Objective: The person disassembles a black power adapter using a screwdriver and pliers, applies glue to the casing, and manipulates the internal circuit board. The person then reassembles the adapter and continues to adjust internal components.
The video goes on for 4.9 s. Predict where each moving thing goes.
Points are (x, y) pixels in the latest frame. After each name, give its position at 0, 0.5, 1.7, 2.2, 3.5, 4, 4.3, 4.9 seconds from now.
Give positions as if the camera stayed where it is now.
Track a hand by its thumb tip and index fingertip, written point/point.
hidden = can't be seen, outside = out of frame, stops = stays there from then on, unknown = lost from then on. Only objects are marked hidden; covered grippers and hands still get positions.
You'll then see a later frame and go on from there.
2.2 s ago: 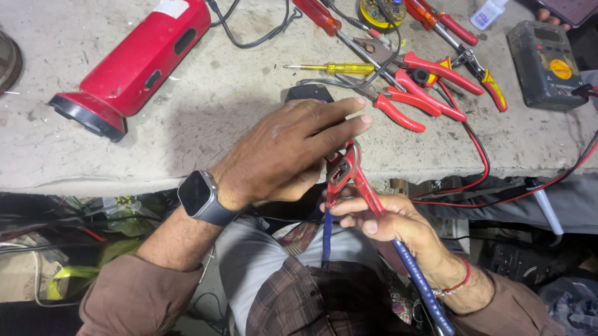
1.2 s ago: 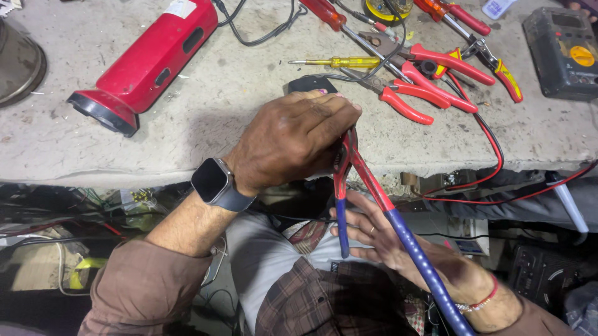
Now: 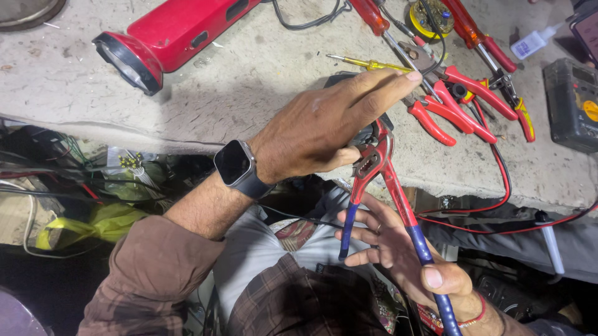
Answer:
black power adapter with circuit board: (360, 117) (365, 118) (365, 117) (360, 118) (388, 101) (390, 113) (362, 131) (364, 141)
red and blue groove-joint pliers: (383, 201) (384, 197) (379, 202) (372, 204) (425, 195) (423, 197) (377, 211) (367, 227)
left hand: (360, 158)/(414, 75) (358, 156)/(373, 92) (354, 164)/(380, 46) (354, 167)/(371, 55) (364, 134)/(389, 46) (372, 112)/(395, 73) (365, 86)/(348, 46) (370, 137)/(361, 120)
right hand: (424, 274)/(353, 197) (425, 272)/(356, 194) (418, 274)/(354, 194) (413, 281)/(362, 199) (512, 244)/(379, 201) (504, 247)/(375, 214) (419, 284)/(360, 203) (368, 277)/(362, 194)

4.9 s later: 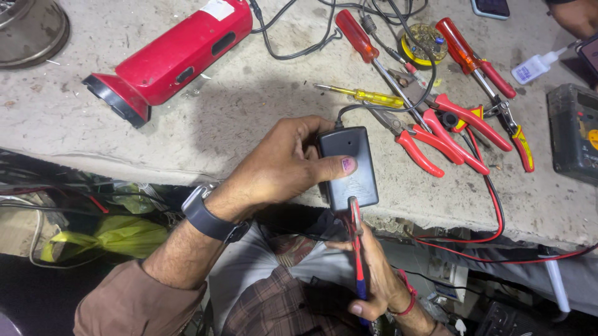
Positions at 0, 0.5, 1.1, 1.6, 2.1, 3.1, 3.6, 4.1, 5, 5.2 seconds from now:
black power adapter with circuit board: (349, 170) (358, 176) (343, 148) (302, 117) (294, 115) (273, 114) (282, 116) (311, 113) (306, 123) (305, 124)
red and blue groove-joint pliers: (358, 250) (360, 253) (351, 239) (396, 280) (405, 272) (432, 260) outside (549, 175) (547, 183) (547, 183)
left hand: (352, 168)/(348, 147) (359, 178)/(359, 140) (345, 140)/(344, 120) (311, 110)/(311, 71) (302, 106)/(312, 83) (278, 103)/(286, 84) (288, 108)/(295, 85) (318, 116)/(322, 64) (322, 123)/(345, 90) (320, 125)/(341, 75)
right hand: (355, 304)/(355, 215) (344, 295)/(360, 211) (335, 255)/(307, 206) (388, 291)/(346, 257) outside/(357, 271) (443, 325)/(427, 279) outside (544, 138)/(554, 157) (439, 129)/(453, 115) (362, 144)/(373, 107)

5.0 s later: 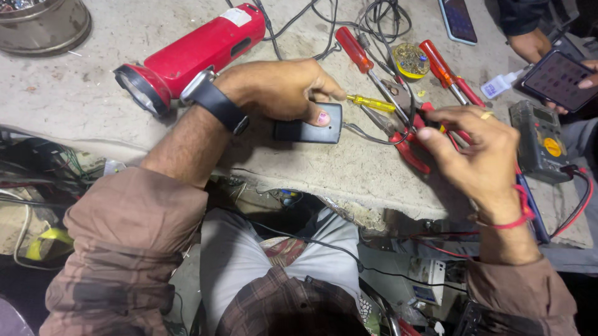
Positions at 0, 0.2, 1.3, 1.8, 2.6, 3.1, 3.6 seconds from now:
black power adapter with circuit board: (308, 124) (307, 125) (307, 127) (314, 124) (316, 108) (296, 118) (305, 118)
red-handled screwdriver: (372, 75) (372, 75) (372, 75) (372, 75) (372, 75) (349, 51) (427, 36)
left hand: (323, 124)/(343, 96) (322, 125)/(340, 83) (330, 119)/(334, 82) (329, 124)/(347, 64) (315, 124)/(317, 93) (301, 121)/(296, 98) (324, 120)/(332, 82)
right hand: (426, 132)/(437, 120) (360, 143)/(369, 110) (324, 163)/(335, 109) (325, 156)/(344, 102) (371, 80)/(372, 103) (343, 65)/(367, 57) (475, 29)/(464, 25)

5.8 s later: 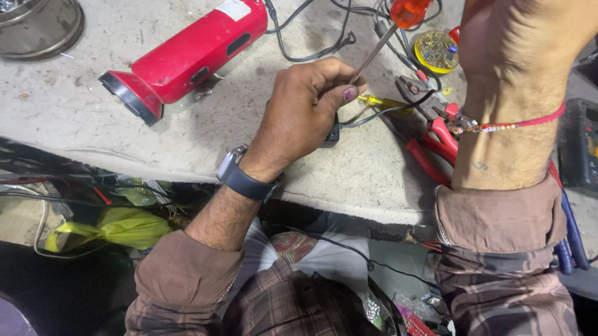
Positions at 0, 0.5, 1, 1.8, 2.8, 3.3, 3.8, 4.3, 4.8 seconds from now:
black power adapter with circuit board: (327, 131) (326, 132) (330, 133) (315, 128) (327, 135) (312, 122) (318, 126) (318, 117) (304, 122)
red-handled screwdriver: hidden (376, 29) (385, 24) (399, 62) (406, 72) (406, 69) (388, 64) (398, 59) (412, 47)
left hand: (356, 88)/(361, 81) (354, 77)/(353, 79) (355, 83)/(346, 74) (329, 68)/(337, 57) (353, 125)/(344, 121) (354, 126)/(352, 119) (358, 125)/(348, 112) (357, 129)/(337, 113) (301, 160)/(296, 77)

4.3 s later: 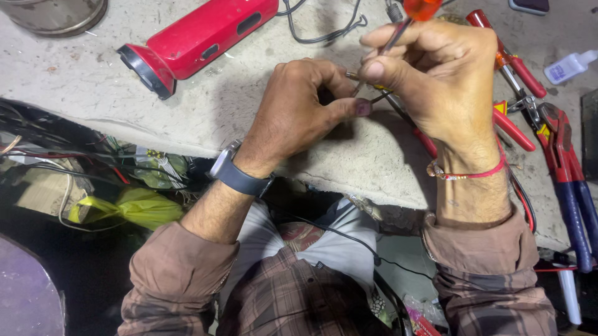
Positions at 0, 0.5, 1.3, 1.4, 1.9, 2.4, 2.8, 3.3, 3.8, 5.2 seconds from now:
black power adapter with circuit board: (325, 99) (312, 103) (350, 59) (356, 62) (359, 77) (322, 71) (314, 66) (330, 53) (327, 51) (349, 73)
black adapter casing half: hidden hidden hidden hidden hidden (387, 54) (367, 33) (355, 35) stops
red-handled screwdriver: (402, 30) (423, 27) outside stops
left hand: (363, 110)/(344, 96) (307, 141)/(304, 58) (354, 105)/(347, 21) (355, 111)/(359, 47) (362, 114)/(350, 55) (320, 73)/(329, 35) (299, 38)/(318, 40) (301, 18)/(333, 29) (343, 66)/(334, 28) (335, 104)/(352, 52)
right hand: (365, 61)/(369, 39) outside (344, 110)/(348, 45) (346, 109)/(355, 52) (353, 113)/(363, 60) (376, 83)/(380, 28) (356, 35)/outside (341, 95)/(357, 55) (367, 90)/(379, 78) (382, 102)/(410, 82)

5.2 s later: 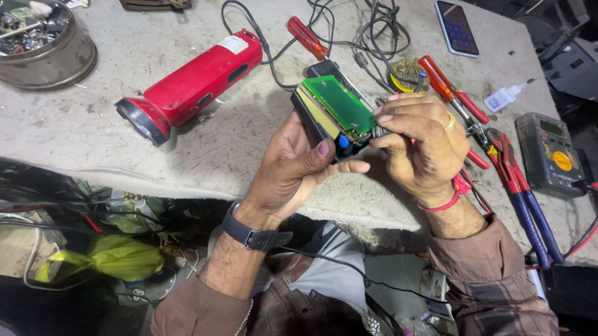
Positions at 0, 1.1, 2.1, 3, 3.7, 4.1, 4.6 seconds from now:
black power adapter with circuit board: (335, 115) (325, 127) (304, 129) (306, 123) (304, 127) (305, 128) (297, 125)
yellow tester screwdriver: (381, 101) (381, 101) (381, 101) (377, 113) (461, 174) (403, 172) (369, 228)
left hand: (327, 142)/(334, 96) (328, 144)/(333, 117) (288, 124)/(307, 119) (294, 116)/(317, 117) (297, 126)/(307, 113) (279, 118)/(314, 120) (265, 114)/(309, 109)
right hand: (365, 138)/(387, 120) (358, 126)/(368, 111) (338, 141)/(370, 108) (397, 122)/(403, 107) (446, 173)/(461, 172) (385, 165)/(416, 167) (330, 212)/(366, 207)

